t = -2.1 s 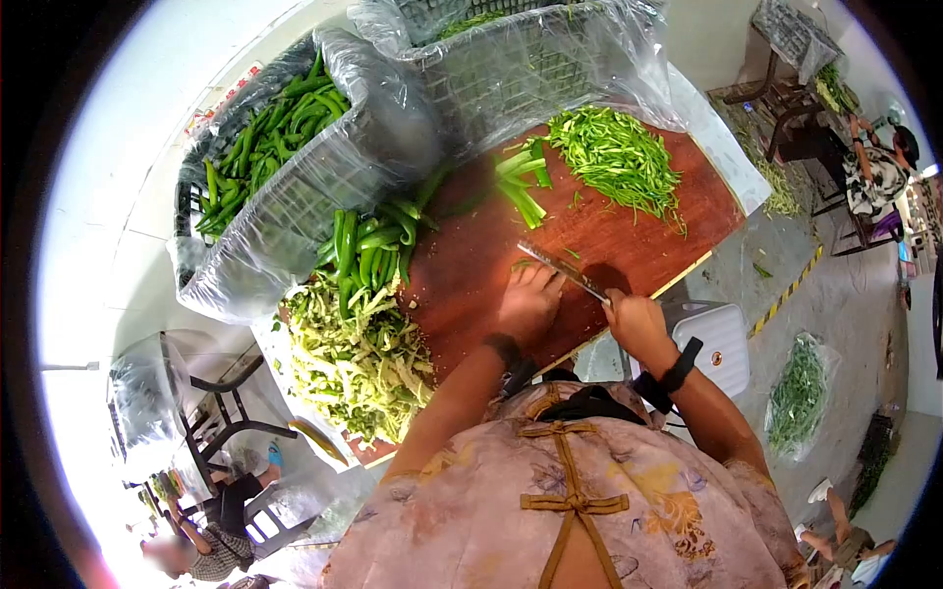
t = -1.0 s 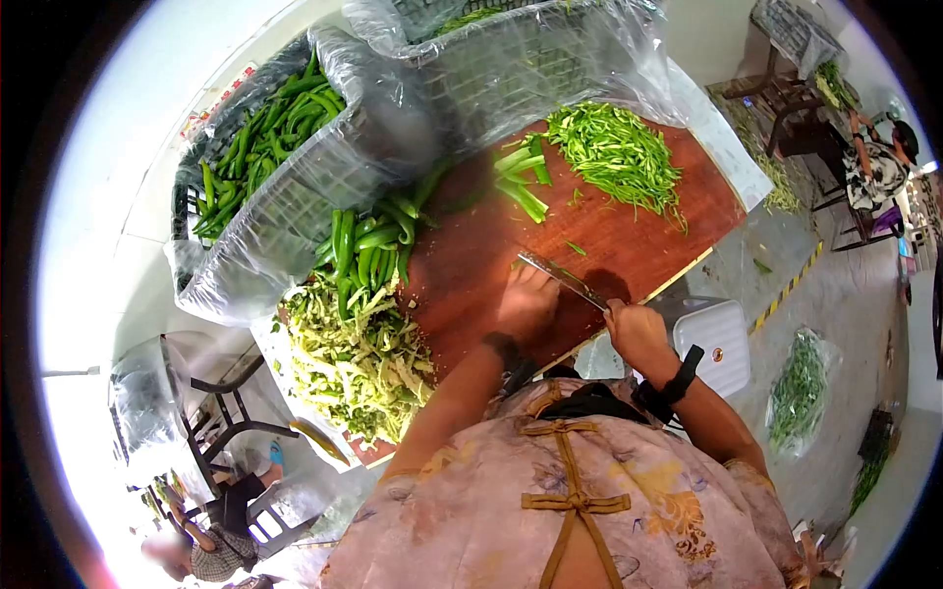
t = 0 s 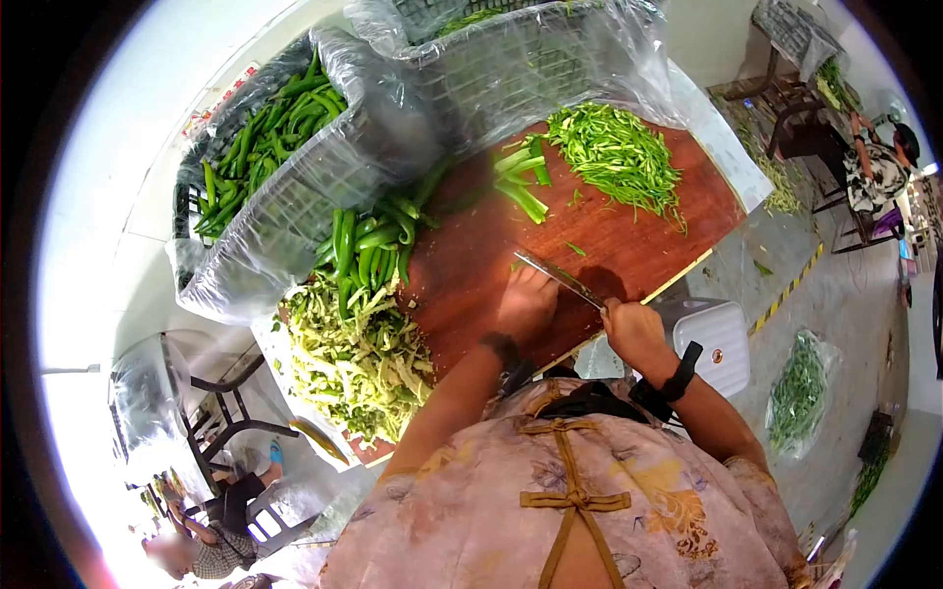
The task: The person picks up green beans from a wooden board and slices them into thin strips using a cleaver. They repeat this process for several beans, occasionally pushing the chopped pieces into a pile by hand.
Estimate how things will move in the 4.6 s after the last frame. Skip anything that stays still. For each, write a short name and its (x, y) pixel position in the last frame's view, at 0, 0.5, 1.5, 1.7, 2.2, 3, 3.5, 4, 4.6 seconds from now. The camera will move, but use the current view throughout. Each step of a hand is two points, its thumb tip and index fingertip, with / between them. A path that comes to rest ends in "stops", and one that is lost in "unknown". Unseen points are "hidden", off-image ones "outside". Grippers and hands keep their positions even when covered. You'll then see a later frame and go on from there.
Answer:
steel cleaver: (561, 280) (559, 237) (577, 278) (575, 276) (567, 248) (547, 242) (566, 271) (553, 233) (561, 269)
green pepper piece: (532, 263) (531, 263) hidden hidden (560, 259) (555, 256) (555, 258) (555, 260) hidden
right hand: (605, 313)/(612, 310) (595, 270)/(601, 270) (618, 310)/(625, 307) (618, 310)/(625, 309) (604, 280)/(610, 275) (586, 270)/(594, 272) (609, 305)/(617, 304) (589, 267)/(598, 270) (601, 299)/(609, 301)

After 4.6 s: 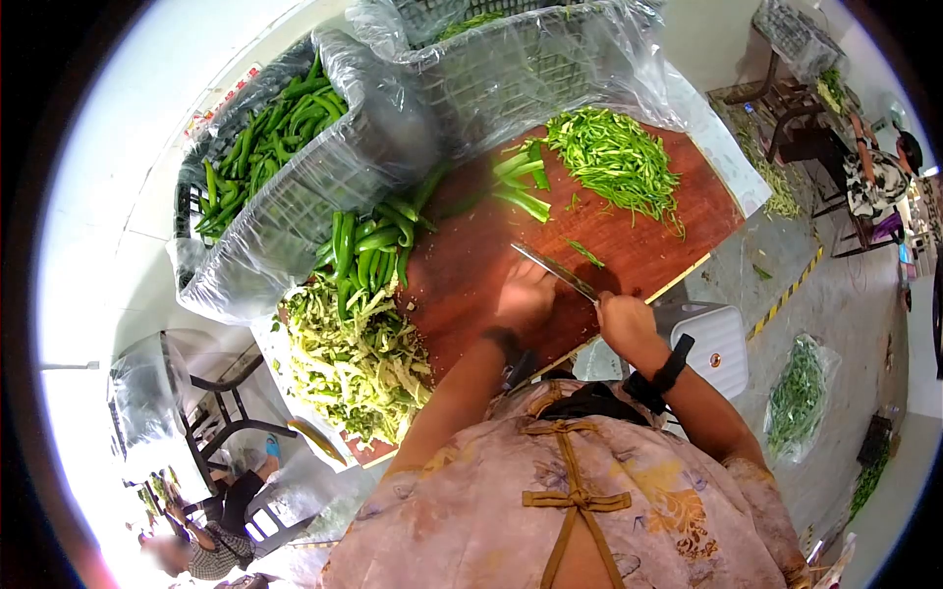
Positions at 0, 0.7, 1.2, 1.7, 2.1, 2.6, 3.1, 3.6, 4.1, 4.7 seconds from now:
steel cleaver: (558, 272) (558, 273) (527, 248) (555, 274) (521, 250) (538, 255) (544, 269) (521, 251) (544, 270) (528, 237)
right hand: (598, 303)/(606, 305) (599, 303)/(607, 305) (571, 274)/(579, 278) (598, 306)/(607, 307) (568, 274)/(576, 275) (586, 281)/(586, 271) (592, 292)/(588, 285) (569, 266)/(570, 265) (590, 291)/(587, 289) (568, 261)/(573, 265)

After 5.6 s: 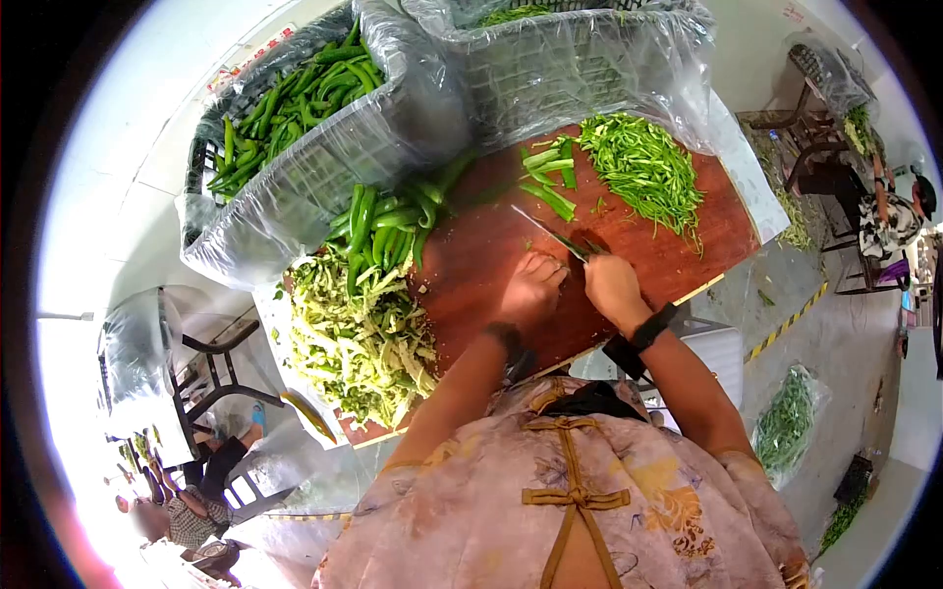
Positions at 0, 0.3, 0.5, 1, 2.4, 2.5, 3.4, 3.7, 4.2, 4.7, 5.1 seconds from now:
steel cleaver: (551, 234) (564, 265) (561, 263) (547, 236) (552, 254) (553, 260) (572, 280) (610, 229) (623, 257) (604, 268) (621, 219)
small bunch of thin green strips: (592, 247) (592, 247) (592, 247) (592, 247) (592, 247) (592, 247) (592, 247) (622, 230) (632, 218) stops
left hand: (556, 283)/(565, 268) (554, 285)/(565, 268) (554, 283)/(566, 267) (550, 286)/(557, 273) (550, 281)/(556, 267) (549, 281)/(556, 268) (525, 264)/(526, 254) (526, 264)/(528, 252) (547, 203)/(550, 191) (509, 201)/(507, 187) (512, 238)/(512, 225)
right hand: (587, 264)/(593, 272) (598, 294)/(602, 295) (597, 293)/(602, 296) (578, 268)/(587, 274) (588, 283)/(593, 290) (591, 287)/(595, 294) (614, 306)/(615, 303) (641, 263)/(643, 267) (655, 295)/(658, 299) (630, 300)/(637, 305) (643, 258)/(648, 264)

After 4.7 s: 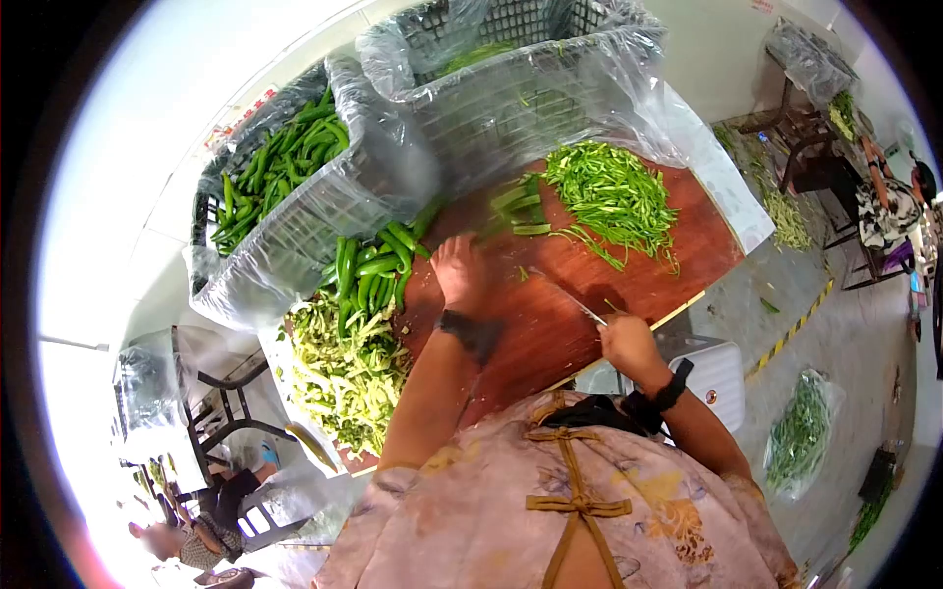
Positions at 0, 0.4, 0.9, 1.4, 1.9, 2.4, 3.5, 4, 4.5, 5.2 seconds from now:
steel cleaver: (572, 299) (585, 249) (572, 294) (565, 301) (558, 312) (546, 300) (540, 283) (549, 306) (544, 290) (529, 279)
green pepper piece: (491, 253) (491, 253) (546, 308) (545, 319) (538, 319) (534, 312) (526, 316) (526, 317) (530, 320) (528, 311)
left hand: (475, 244)/(472, 230) (481, 278)/(480, 266) (538, 316)/(545, 298) (542, 313)/(549, 303) (536, 315)/(544, 307) stops
right hand: (600, 328)/(608, 332) (609, 286)/(616, 291) (604, 323)/(609, 324) (603, 327)/(607, 328) (595, 337)/(599, 336) (580, 325)/(585, 328) (571, 312)/(578, 316) (582, 334)/(588, 338) (574, 318)/(581, 322) (559, 310)/(568, 314)

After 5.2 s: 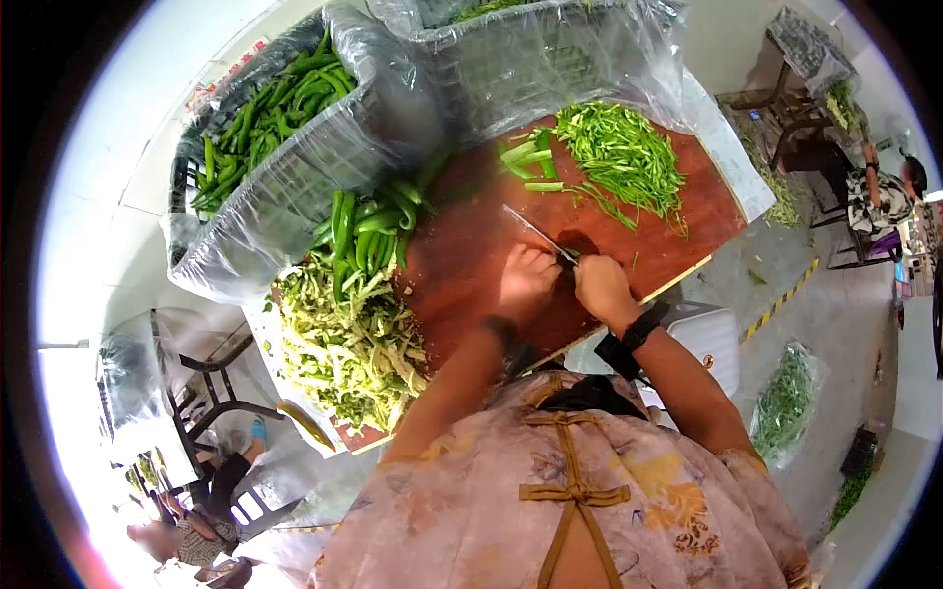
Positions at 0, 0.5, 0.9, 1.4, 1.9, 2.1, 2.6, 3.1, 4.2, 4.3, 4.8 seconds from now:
steel cleaver: (542, 236) (552, 244) (557, 265) (543, 243) (558, 265) (548, 256) (566, 258) (556, 262) (563, 254) stops
right hand: (574, 268)/(583, 272) (584, 275)/(590, 279) (594, 295)/(600, 299) (584, 274)/(588, 279) (597, 292)/(602, 295) (587, 282)/(593, 286) (601, 288)/(606, 290) (597, 291)/(603, 294) (605, 285)/(608, 290) stops

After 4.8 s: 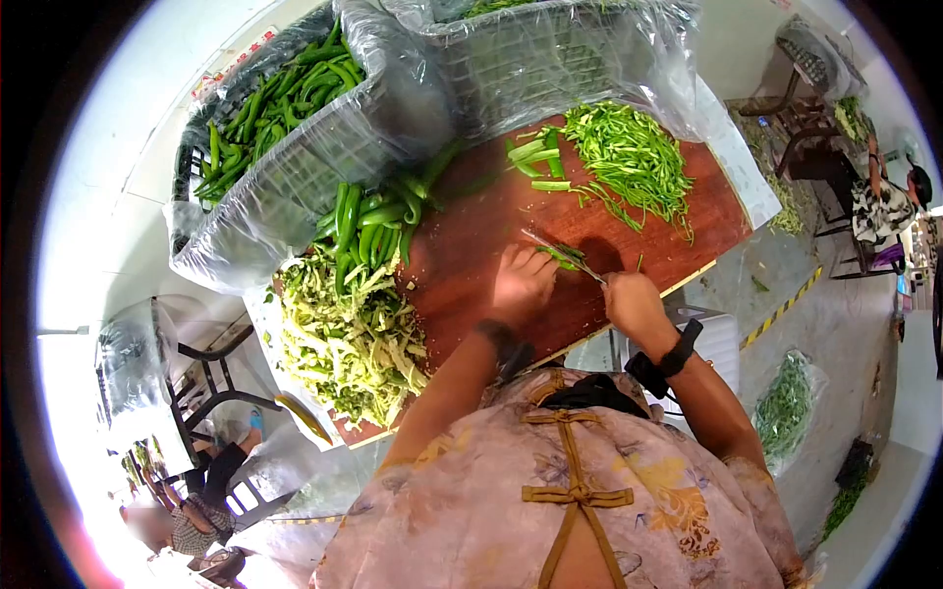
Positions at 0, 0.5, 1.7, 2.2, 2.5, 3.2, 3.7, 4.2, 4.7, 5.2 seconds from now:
steel cleaver: (566, 256) (539, 248) (535, 241) (574, 257) (554, 259) (554, 249) (552, 258) (523, 236) (565, 255) (545, 257)
right hand: (611, 285)/(613, 293) (581, 274)/(587, 281) (573, 268)/(582, 274) (607, 292)/(614, 296) (591, 289)/(600, 294) (589, 281)/(597, 287) (590, 287)/(597, 291) (567, 268)/(570, 272) (601, 284)/(609, 289) (587, 281)/(598, 287)

